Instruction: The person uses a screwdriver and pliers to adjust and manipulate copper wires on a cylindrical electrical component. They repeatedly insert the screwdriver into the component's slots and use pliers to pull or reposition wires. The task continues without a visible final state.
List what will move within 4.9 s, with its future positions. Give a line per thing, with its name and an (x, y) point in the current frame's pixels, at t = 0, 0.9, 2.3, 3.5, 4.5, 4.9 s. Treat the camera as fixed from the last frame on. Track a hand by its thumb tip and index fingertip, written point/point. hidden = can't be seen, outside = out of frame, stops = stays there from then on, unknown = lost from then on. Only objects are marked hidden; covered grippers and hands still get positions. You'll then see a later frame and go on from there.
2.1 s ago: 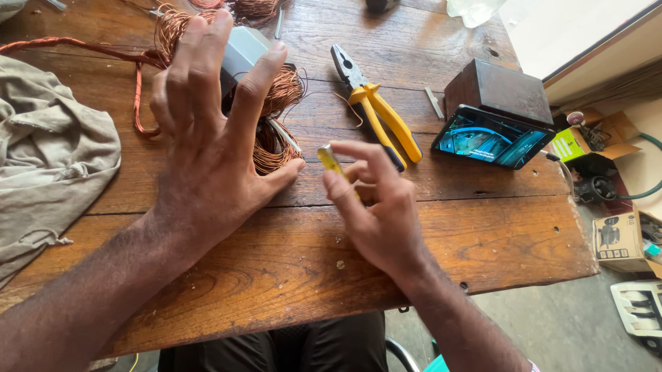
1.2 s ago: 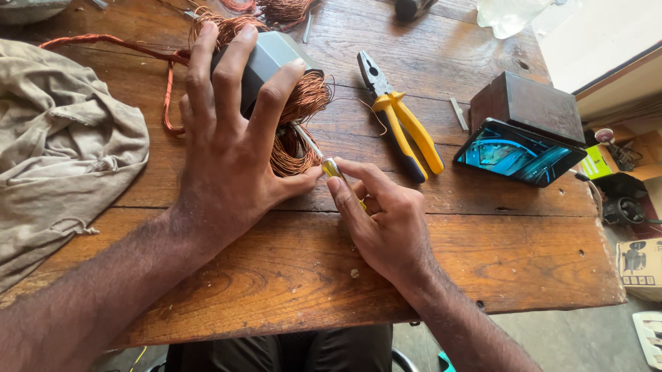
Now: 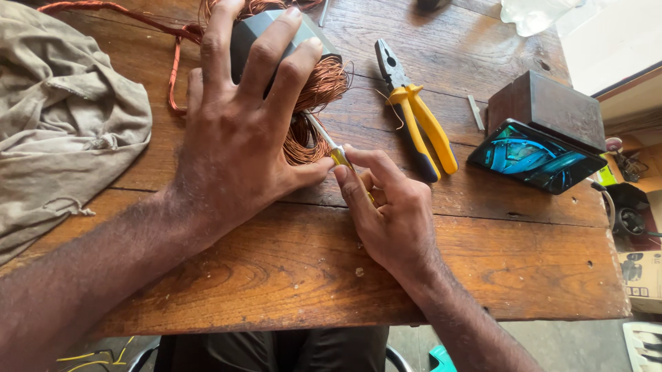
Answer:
dark cylindrical stator with copper windings: (281, 60) (282, 61) (277, 58) (273, 66) (268, 66) (266, 67)
small yellow screwdriver: (356, 179) (354, 178) (362, 172) (371, 162) stops
left hand: (330, 160)/(310, 44) (327, 162)/(310, 49) (318, 157)/(297, 55) (313, 161)/(208, 29) (282, 117)/(217, 65) (294, 122)/(217, 49)
right hand: (342, 173)/(344, 152) (339, 173)/(341, 153) (350, 165)/(357, 151) (337, 167)/(353, 129) (294, 168)/(299, 157) (355, 123)/(360, 117)

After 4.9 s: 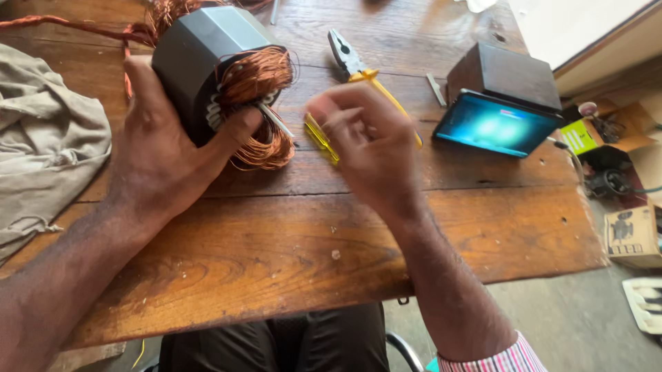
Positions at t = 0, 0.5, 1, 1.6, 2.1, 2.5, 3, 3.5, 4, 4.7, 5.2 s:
dark cylindrical stator with copper windings: (219, 68) (226, 67) (230, 66) (235, 64) stops
yellow-handled pliers: (367, 83) (368, 90) (422, 188) (330, 225) (351, 223) (347, 218) stops
left hand: (255, 119)/(169, 57) (259, 148)/(173, 56) (288, 160)/(155, 25) (276, 164)/(168, 8) (292, 159)/(163, 12) (294, 159)/(154, 11) (288, 155)/(177, 26) (287, 139)/(158, 29) (260, 119)/(193, 61) stops
right hand: (315, 112)/(320, 106) (360, 115)/(384, 112) (435, 223)/(416, 224) (368, 264)/(332, 254) (360, 275)/(348, 257) (352, 264)/(347, 256) (353, 264)/(343, 255) (357, 260)/(349, 245) (358, 257)/(345, 250) (360, 262)/(348, 253) (364, 263)/(350, 249)

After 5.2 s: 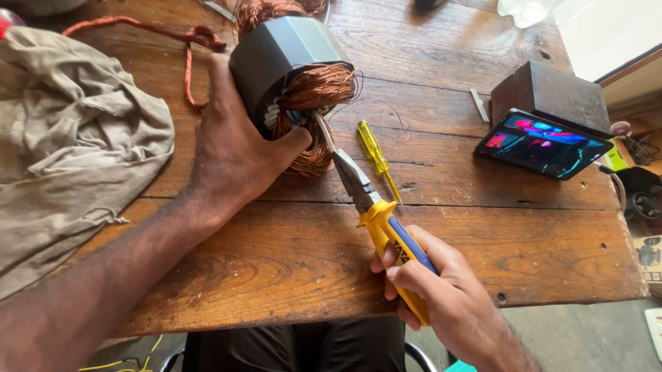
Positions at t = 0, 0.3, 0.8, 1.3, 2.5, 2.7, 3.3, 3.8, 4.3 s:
right hand: (398, 274)/(384, 258) (393, 274)/(380, 262) (401, 277)/(389, 262) (385, 279)/(374, 270) (389, 276)/(376, 266) (388, 273)/(376, 266) (390, 270)/(380, 263) (387, 281)/(378, 273) (398, 270)/(380, 260)

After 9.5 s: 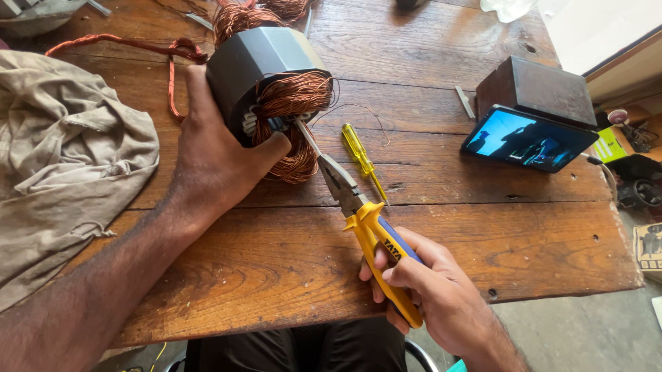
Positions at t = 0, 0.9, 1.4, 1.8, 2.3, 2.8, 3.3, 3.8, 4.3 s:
yellow-handled pliers: (370, 227) (370, 227) (370, 227) (370, 227) (370, 226) (369, 225) (368, 222) (369, 224) (386, 217)
left hand: (284, 136)/(227, 69) (284, 134)/(223, 70) (282, 136)/(225, 70) (283, 136)/(226, 70) (285, 135)/(224, 70) (284, 134)/(224, 69) (284, 130)/(221, 64) (280, 135)/(225, 72) (268, 126)/(216, 81)
right hand: (392, 274)/(379, 264) (390, 271)/(381, 262) (391, 273)/(381, 263) (390, 272)/(382, 263) (388, 271)/(379, 264) (386, 268)/(377, 261) (387, 265)/(376, 257) (387, 270)/(375, 260) (398, 263)/(391, 254)

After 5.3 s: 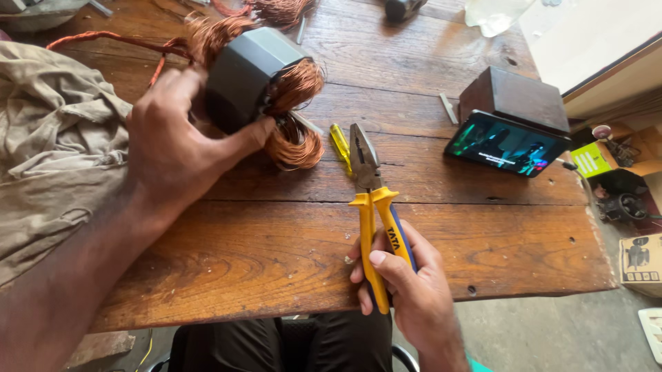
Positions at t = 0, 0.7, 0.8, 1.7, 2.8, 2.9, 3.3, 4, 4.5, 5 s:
dark cylindrical stator with copper windings: (257, 80) (275, 94) (275, 94) (280, 96) (278, 95) (278, 95) (274, 96) (273, 94) (270, 96) (278, 96)
yellow-handled pliers: (376, 210) (389, 203) (389, 202) (386, 205) (371, 118) stops
loose copper wire strand: hidden (296, 284) (299, 283) (326, 298) (326, 298) (319, 301) (349, 291) (317, 348) stops
left hand: (267, 123)/(220, 91) (350, 237)/(339, 175) (328, 247)/(318, 223) (261, 193)/(283, 159) (271, 193)/(273, 162) (274, 199)/(272, 158) (276, 195)/(251, 160) (235, 156)/(202, 122) (272, 129)/(224, 69) (272, 136)/(230, 69)
right hand: (378, 254)/(368, 239) (393, 242)/(386, 235) (395, 241)/(388, 236) (384, 248)/(373, 229) (270, 143)/(345, 71) (259, 133)/(348, 67) (280, 155)/(334, 79) (284, 153)/(291, 141) (261, 188)/(261, 167) (270, 174)/(276, 168)

